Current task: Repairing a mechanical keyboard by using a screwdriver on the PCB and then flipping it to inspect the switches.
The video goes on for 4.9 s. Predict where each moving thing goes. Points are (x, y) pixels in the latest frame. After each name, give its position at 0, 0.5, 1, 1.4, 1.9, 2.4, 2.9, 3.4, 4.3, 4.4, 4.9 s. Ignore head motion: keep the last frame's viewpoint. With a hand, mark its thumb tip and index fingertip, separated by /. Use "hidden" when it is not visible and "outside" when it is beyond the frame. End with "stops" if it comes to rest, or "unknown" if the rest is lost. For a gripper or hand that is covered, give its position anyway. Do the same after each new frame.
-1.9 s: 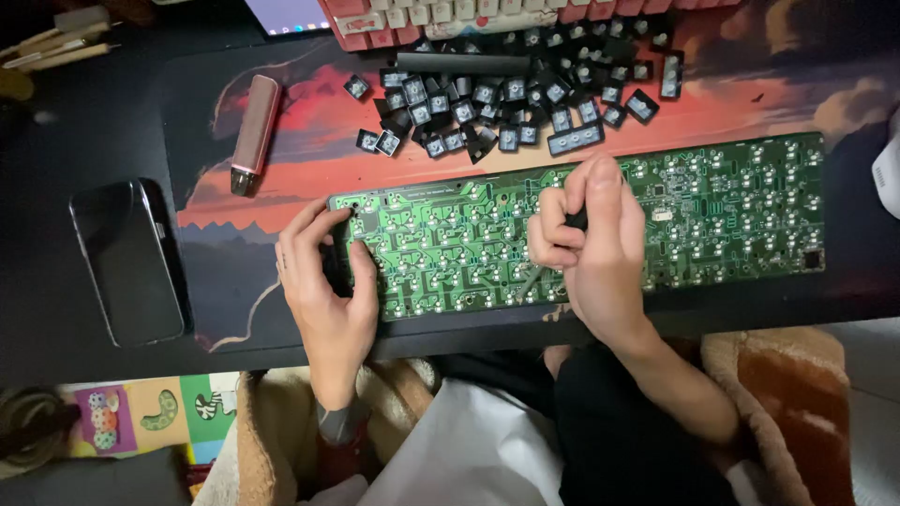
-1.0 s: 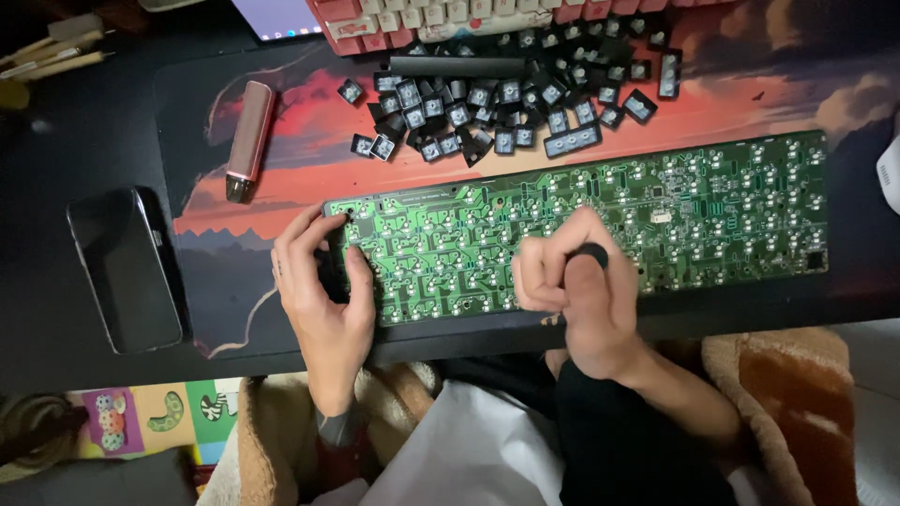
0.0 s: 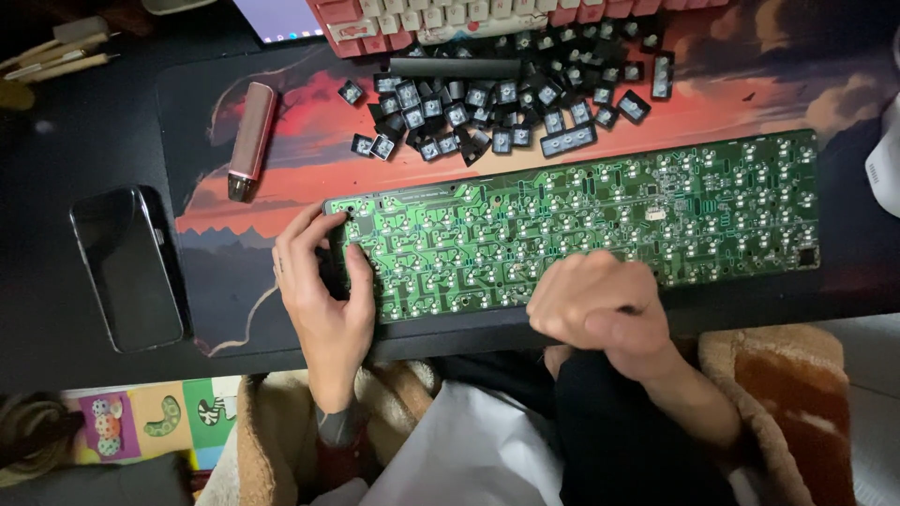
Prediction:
black-handled screwdriver: (579, 287) (582, 294) (577, 291) (587, 280) (599, 268) (634, 322) (611, 306) (607, 287) hidden hidden hidden
left hand: (351, 242)/(341, 218) (350, 243)/(340, 216) (352, 243)/(341, 217) (348, 248)/(340, 219) (351, 241)/(342, 217) (353, 244)/(342, 218) (352, 241)/(344, 216) (352, 243)/(342, 218) (521, 314)/(526, 297) (520, 317)/(527, 298) (514, 327)/(521, 318)
right hand: (576, 329)/(606, 349) (598, 254)/(606, 320) (593, 239)/(602, 314) (508, 364)/(561, 365) (645, 195)/(622, 270) (698, 310)/(677, 383) (611, 299)/(648, 338) (614, 228)/(635, 297) (587, 188)/(603, 264) (598, 196)/(612, 268) (594, 192)/(608, 262)

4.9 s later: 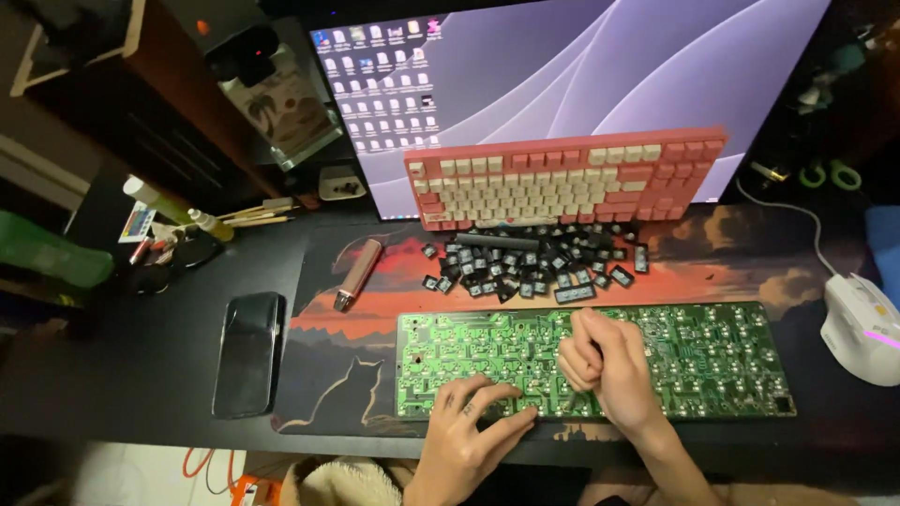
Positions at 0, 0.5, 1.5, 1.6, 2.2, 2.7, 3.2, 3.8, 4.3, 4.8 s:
black-handled screwdriver: hidden hidden (580, 491) (578, 474) (625, 435) (707, 403) (706, 414) (721, 410) (723, 366) (710, 359)
left hand: (528, 419)/(533, 410) (525, 421)/(530, 410) (533, 417)/(536, 407) (532, 418)/(535, 407) (529, 414)/(533, 405) (534, 412)/(545, 395) (535, 408)/(542, 394) (537, 410)/(535, 387) stops
right hand: (580, 315)/(594, 365) (608, 459)/(625, 468) outside outside outside/(650, 501) (720, 406)/(737, 426) (723, 423)/(731, 446) (705, 445)/(765, 447) (748, 333)/(763, 367) (737, 303)/(751, 342)

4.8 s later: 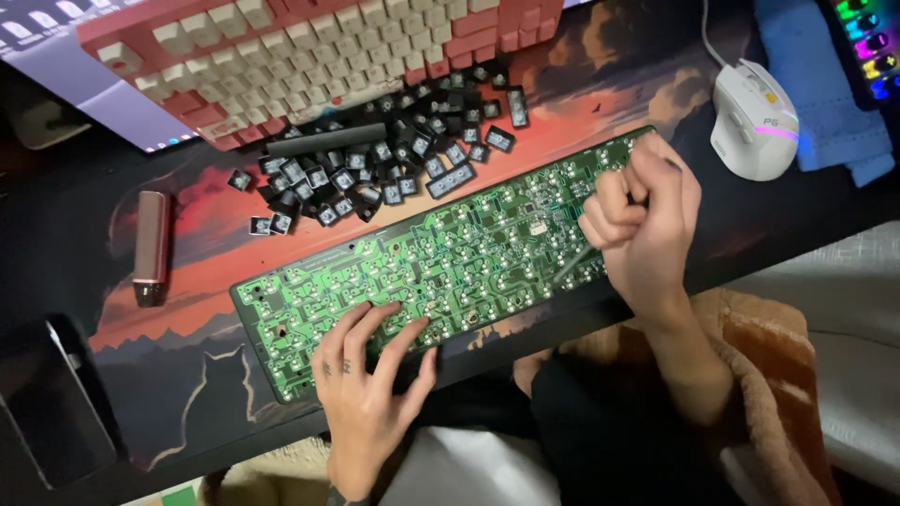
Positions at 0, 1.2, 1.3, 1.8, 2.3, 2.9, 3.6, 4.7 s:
black-handled screwdriver: (607, 232) (633, 331) (635, 331) (627, 332) (602, 321) (558, 381) (528, 385) (540, 387)
right hand: (631, 151)/(649, 197) (693, 342)/(708, 322) (657, 381)/(679, 373) (691, 376)/(655, 373) (604, 337)/(619, 351) (548, 445)/(581, 427) (505, 456)/(527, 438) (519, 450)/(549, 437)

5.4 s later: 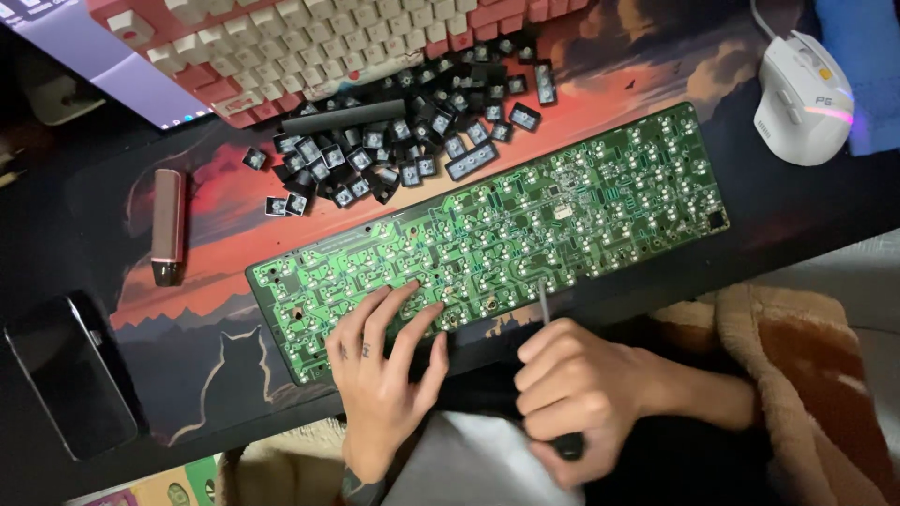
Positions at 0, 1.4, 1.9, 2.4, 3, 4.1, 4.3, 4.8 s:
black-handled screwdriver: (557, 372) (577, 377) (579, 404) (587, 411) (581, 414) (571, 403) (558, 404) (520, 383)
left hand: (442, 331)/(439, 308) (485, 371)/(466, 370) outside outside/(90, 482) (496, 388)/(497, 397) (251, 403)/(234, 406) (471, 397)/(474, 368) (436, 385)/(446, 380)
right hand: (528, 444)/(569, 429) (586, 384)/(614, 386) (659, 454)/(642, 399) (675, 451)/(647, 408) (642, 431)/(640, 411) (647, 420)/(639, 415) (646, 439)/(635, 424) (530, 376)/(512, 371)

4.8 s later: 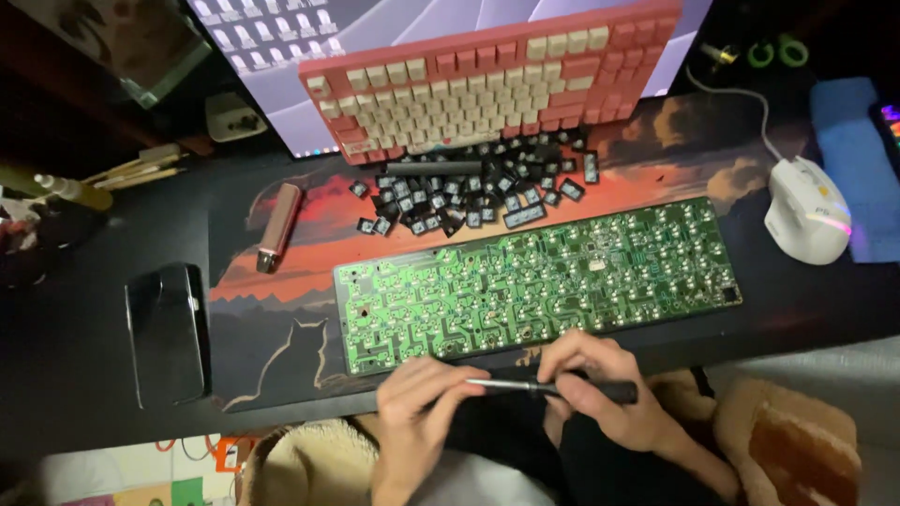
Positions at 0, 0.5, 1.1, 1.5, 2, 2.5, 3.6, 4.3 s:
black-handled screwdriver: (553, 388) (568, 362) (565, 365) (560, 384) (754, 232) (702, 214) (663, 161) (674, 203)
left hand: (478, 383)/(485, 383) (431, 362)/(439, 343) (467, 382)/(456, 340) (457, 376)/(451, 373) (483, 349)/(485, 335) (503, 348)/(492, 311) (500, 348)/(487, 308) (496, 352)/(485, 313)
right hand: (563, 380)/(545, 380) (586, 367)/(572, 361) (584, 381)/(567, 373) (594, 379)/(558, 390) (757, 192)/(713, 224) (703, 174)/(674, 206) (661, 113)/(645, 168) (679, 164)/(651, 212)

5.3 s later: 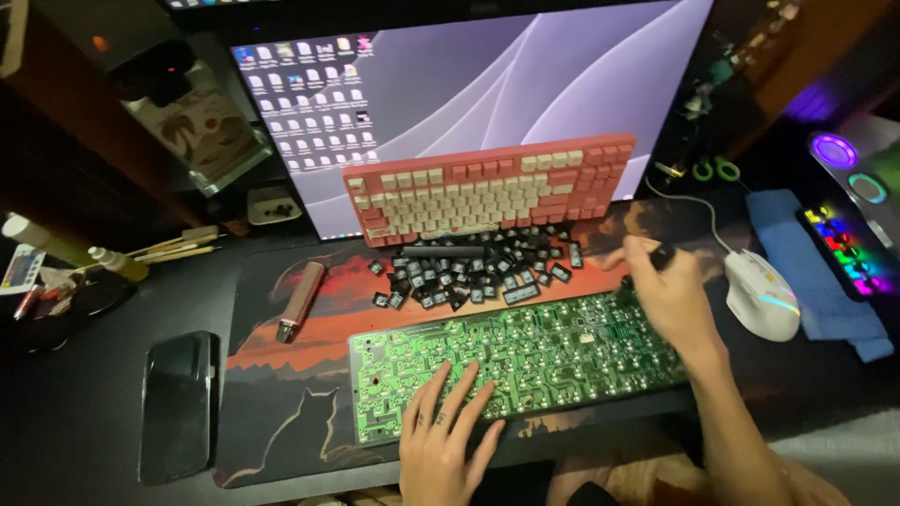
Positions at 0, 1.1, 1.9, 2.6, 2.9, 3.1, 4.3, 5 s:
black-handled screwdriver: (637, 277) (686, 253) (662, 257) stops
green keyboard circuit board with blue switches: (523, 361) (523, 361) (523, 361) (523, 361) (534, 355) (538, 357) (552, 381) (550, 337)
left hand: (502, 420)/(491, 381) (505, 420)/(499, 384) (416, 439)/(370, 355) (407, 440)/(372, 359) (408, 426)/(345, 344) (386, 415)/(325, 347) outside/(257, 380) (353, 407)/(322, 362)
right hand: (630, 241)/(602, 263) (672, 256)/(660, 246) (743, 313)/(751, 353) (695, 343)/(706, 310) (697, 338)/(698, 308) (682, 350)/(695, 312) (783, 352)/(797, 311) (736, 326)/(752, 304)

